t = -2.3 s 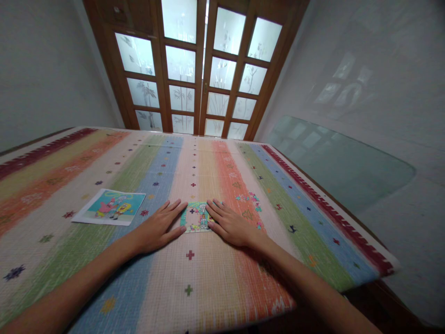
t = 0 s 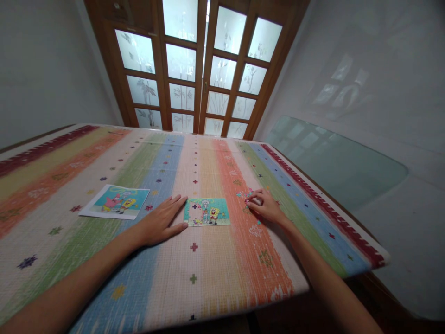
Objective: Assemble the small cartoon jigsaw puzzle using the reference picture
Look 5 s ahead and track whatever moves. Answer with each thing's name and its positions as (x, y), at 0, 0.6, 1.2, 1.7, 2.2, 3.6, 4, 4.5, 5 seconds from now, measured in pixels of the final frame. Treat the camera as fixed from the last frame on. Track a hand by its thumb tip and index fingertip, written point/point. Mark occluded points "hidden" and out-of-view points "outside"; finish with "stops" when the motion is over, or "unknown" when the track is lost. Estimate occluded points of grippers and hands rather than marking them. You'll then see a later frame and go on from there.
light blue jigsaw piece: (240, 194) (240, 195) (238, 196) (236, 198) (221, 198) (197, 204) stops
right hand: (247, 202)/(247, 202) (243, 196)/(242, 196) (238, 197)/(236, 195) (237, 199)/(236, 198) (222, 201)/(219, 199) (202, 209)/(197, 207) (201, 209)/(198, 208) (202, 208)/(197, 209) (218, 197)/(207, 193)

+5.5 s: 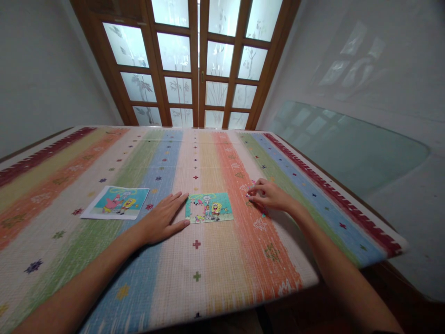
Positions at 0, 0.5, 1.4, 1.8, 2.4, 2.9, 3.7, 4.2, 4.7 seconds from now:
pale pink jigsaw piece: (249, 194) (243, 195) (202, 206) stops
right hand: (250, 197)/(248, 196) (242, 196)/(244, 195) (204, 208)/(204, 207) (202, 209)/(202, 208) (203, 209)/(202, 208) (207, 208)/(199, 209) (268, 199)/(259, 200) (262, 188)/(255, 185) (254, 185)/(255, 184)

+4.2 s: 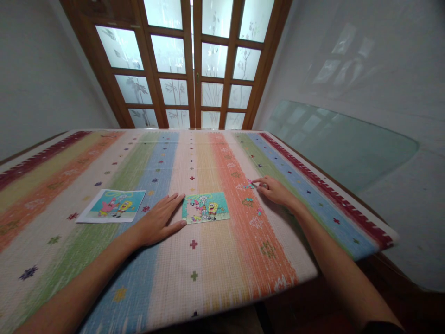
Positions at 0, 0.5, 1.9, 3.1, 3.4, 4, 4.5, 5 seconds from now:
bright pink jigsaw piece: (249, 182) (250, 182) (198, 208) (197, 209) (197, 209) (197, 209) (197, 209) hidden
teal and pink jigsaw piece: (259, 213) (259, 213) (259, 213) (259, 213) (259, 213) (255, 211) (222, 215) (201, 211)
right hand: (258, 187)/(251, 184) (250, 184)/(251, 184) (199, 213)/(198, 213) (263, 209)/(262, 207) (261, 212)/(259, 211) (257, 213)/(258, 213) (225, 218)/(225, 218) (204, 214)/(203, 217)

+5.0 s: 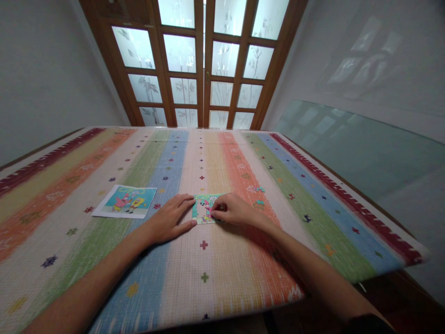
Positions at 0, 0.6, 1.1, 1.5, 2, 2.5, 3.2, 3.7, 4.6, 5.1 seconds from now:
teal and pink jigsaw piece: (211, 212) (209, 211) (204, 207) (203, 205) (203, 206) (203, 205) (202, 205) (202, 205) hidden hidden
multicolored jigsaw piece: (257, 189) (257, 189) (257, 189) (257, 189) (257, 189) (257, 189) (255, 188) (251, 191) (211, 206) (207, 210)
right hand: (214, 214)/(213, 217) (210, 216)/(209, 212) (205, 210)/(206, 207) (205, 210)/(205, 204) (204, 210)/(205, 209) (209, 211)/(205, 210) (257, 186)/(253, 183) (252, 191)/(253, 193) (212, 206)/(207, 208) (210, 213)/(205, 211)

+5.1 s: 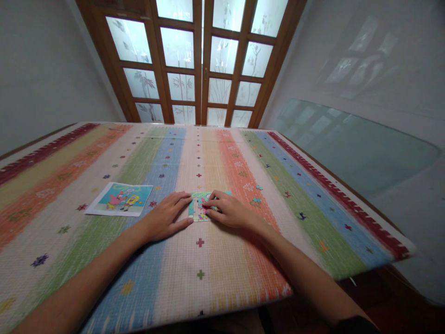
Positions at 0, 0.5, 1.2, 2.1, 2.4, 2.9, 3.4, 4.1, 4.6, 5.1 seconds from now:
right hand: (207, 211)/(202, 209) (198, 220)/(198, 217) (194, 221)/(199, 220) (240, 181)/(233, 179) (262, 184)/(258, 183) (259, 190)/(258, 189) (257, 191)/(255, 193) (255, 193)/(250, 194) (261, 190)/(255, 188) (260, 190)/(257, 188)

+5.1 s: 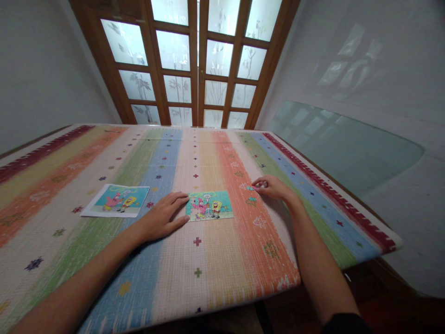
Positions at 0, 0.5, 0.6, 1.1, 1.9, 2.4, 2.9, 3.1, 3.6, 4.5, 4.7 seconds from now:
pink and green jigsaw piece: (260, 186) (258, 188) (258, 188) (222, 195) (206, 209) (201, 211) (199, 211) stops
right hand: (256, 189)/(253, 187) (258, 189)/(257, 188) (258, 189)/(259, 190) (221, 197)/(222, 196) (208, 212)/(203, 213) (204, 212)/(200, 214) (203, 214)/(200, 214) (203, 215)/(201, 216) (203, 214)/(195, 214) (256, 201)/(254, 199) (257, 201)/(254, 199)

